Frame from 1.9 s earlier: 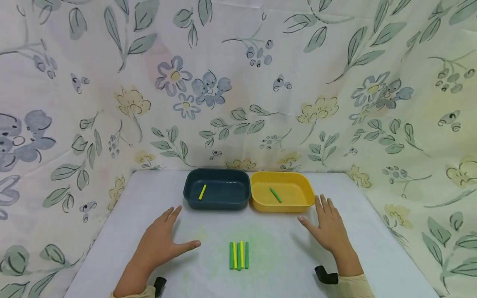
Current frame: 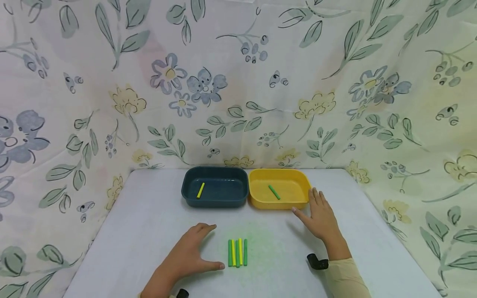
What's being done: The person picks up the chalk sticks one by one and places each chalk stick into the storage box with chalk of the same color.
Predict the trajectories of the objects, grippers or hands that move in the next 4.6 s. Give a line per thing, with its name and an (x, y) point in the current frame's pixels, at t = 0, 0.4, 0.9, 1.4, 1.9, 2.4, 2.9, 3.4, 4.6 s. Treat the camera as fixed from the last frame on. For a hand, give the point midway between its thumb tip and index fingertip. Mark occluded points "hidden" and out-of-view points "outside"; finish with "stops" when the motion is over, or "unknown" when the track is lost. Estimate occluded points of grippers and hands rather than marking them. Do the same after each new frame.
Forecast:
green chalk stick: (230, 253) (230, 253) (230, 253) (230, 253) (230, 253) (230, 252) (230, 249) (236, 242) (252, 224)
left hand: (220, 246) (223, 251) (228, 252) (231, 254) (232, 255) (232, 255) (232, 252) (237, 244) (254, 226)

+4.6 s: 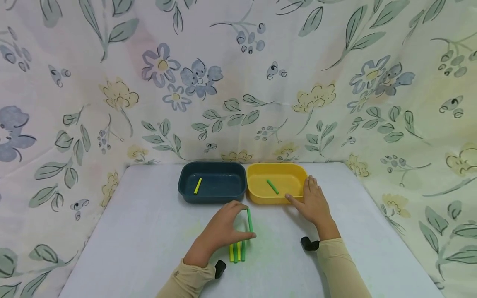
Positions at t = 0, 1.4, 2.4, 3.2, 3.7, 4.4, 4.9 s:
green chalk stick: (250, 220) (257, 206) (261, 195) (263, 190) (261, 185) (257, 191) (257, 191)
left hand: (252, 223) (259, 208) (263, 197) (264, 192) (263, 187) (263, 188) (257, 194)

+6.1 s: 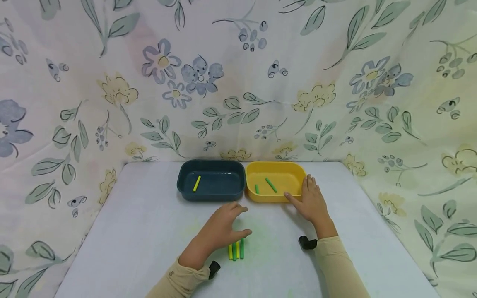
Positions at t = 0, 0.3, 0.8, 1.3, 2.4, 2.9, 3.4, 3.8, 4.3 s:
green chalk stick: (242, 248) (242, 248) (242, 248) (242, 248) (242, 248) (243, 243) (243, 238) (246, 234) (250, 227)
left hand: (249, 223) (247, 229) (245, 239) (246, 242) (245, 249) (246, 247) (247, 241) (249, 237) (253, 230)

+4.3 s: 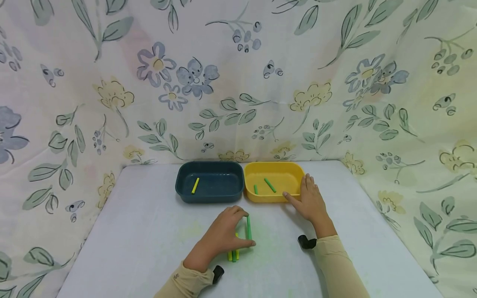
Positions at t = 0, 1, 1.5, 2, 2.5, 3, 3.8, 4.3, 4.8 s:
green chalk stick: (248, 228) (251, 216) (252, 209) (253, 203) (253, 196) (254, 192) stops
left hand: (251, 231) (253, 218) (254, 210) (255, 204) (255, 199) (256, 193) (259, 186) (260, 189) (252, 192)

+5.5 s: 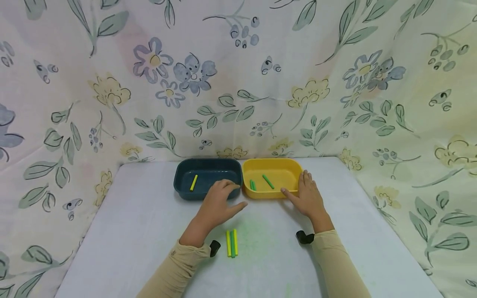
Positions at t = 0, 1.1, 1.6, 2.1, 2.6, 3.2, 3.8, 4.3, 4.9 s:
left hand: (243, 197) (236, 210) (234, 221) (231, 228) (235, 238) (233, 247) (233, 246) (234, 243) (236, 238)

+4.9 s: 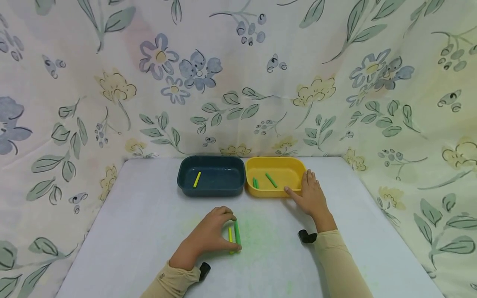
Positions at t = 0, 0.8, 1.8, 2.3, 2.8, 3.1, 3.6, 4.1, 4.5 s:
green chalk stick: (237, 233) (247, 217) (257, 198) (259, 190) (260, 184) (261, 179) stops
left hand: (238, 235) (248, 218) (258, 200) (260, 192) (261, 185) (261, 183) (258, 189) (245, 187) (236, 187)

